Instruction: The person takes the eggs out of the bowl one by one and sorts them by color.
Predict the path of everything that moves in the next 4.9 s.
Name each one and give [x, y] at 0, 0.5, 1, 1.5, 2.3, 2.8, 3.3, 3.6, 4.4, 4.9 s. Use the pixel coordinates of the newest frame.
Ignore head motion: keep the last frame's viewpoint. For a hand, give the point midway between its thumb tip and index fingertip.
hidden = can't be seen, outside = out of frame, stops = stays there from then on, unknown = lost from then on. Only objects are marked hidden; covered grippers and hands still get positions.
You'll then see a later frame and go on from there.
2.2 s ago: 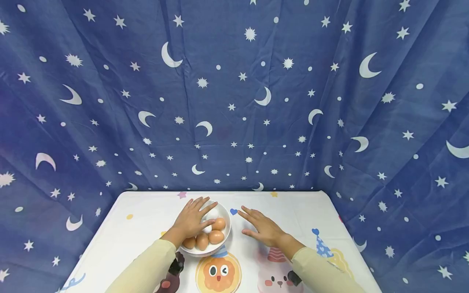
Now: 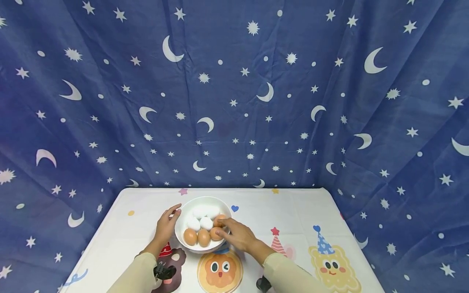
brown egg: [216, 234] [216, 233] [216, 233] [216, 233] [216, 236] [214, 236] [215, 232] [222, 224] [237, 216] [248, 212]
right hand: [217, 224] [214, 227] [215, 229] [216, 230] [216, 236] [214, 234] [215, 231] [224, 224] [237, 214] [247, 209]

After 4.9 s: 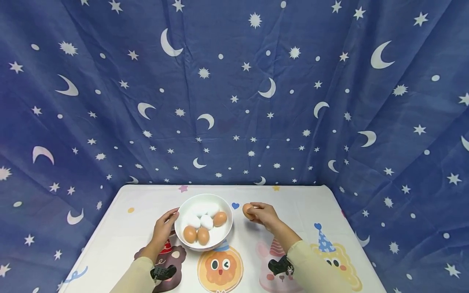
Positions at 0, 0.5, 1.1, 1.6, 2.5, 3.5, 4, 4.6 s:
brown egg: [249, 211] [256, 209] stops
right hand: [248, 207] [255, 206] [257, 210] [258, 209] [259, 209] [244, 200] [223, 207] [215, 216]

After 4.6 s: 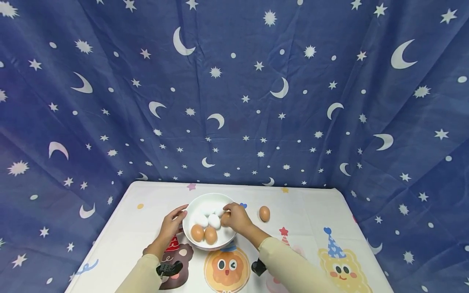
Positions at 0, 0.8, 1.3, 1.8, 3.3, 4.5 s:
brown egg: [226, 220] [224, 223] [223, 225] [222, 226] [224, 223] [254, 216]
right hand: [223, 216] [223, 223] [223, 224] [223, 225] [223, 223] [253, 214]

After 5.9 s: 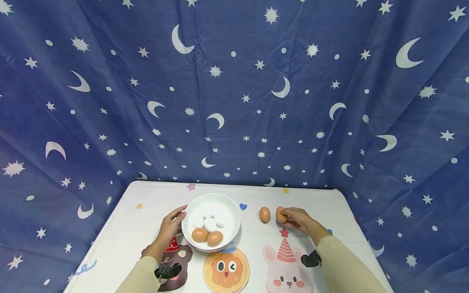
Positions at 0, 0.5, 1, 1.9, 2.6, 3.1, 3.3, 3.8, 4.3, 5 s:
right hand: [280, 212] [278, 212] [279, 213] [279, 212] [280, 212] [283, 204] [279, 198] [247, 200] [221, 216] [202, 227]

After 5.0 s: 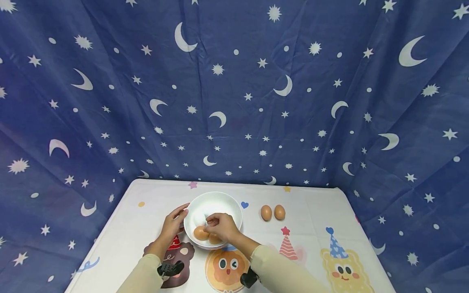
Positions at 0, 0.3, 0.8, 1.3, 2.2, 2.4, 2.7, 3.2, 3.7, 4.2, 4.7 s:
brown egg: [202, 233] [201, 233] [202, 231] [203, 232] [202, 232] [202, 231] [201, 231] [204, 224] [211, 226] [220, 229] [232, 230]
right hand: [204, 225] [201, 228] [201, 229] [201, 232] [201, 232] [201, 232] [201, 230] [204, 225] [210, 226] [219, 229] [231, 226]

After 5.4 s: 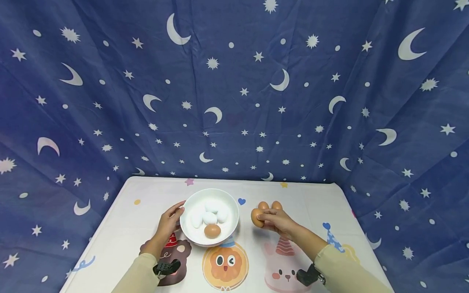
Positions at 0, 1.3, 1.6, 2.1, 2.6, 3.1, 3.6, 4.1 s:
brown egg: [258, 217] [291, 209] [290, 210] stops
right hand: [257, 215] [290, 208] [290, 206] [289, 207] [289, 207] [291, 206] [283, 192] [238, 201]

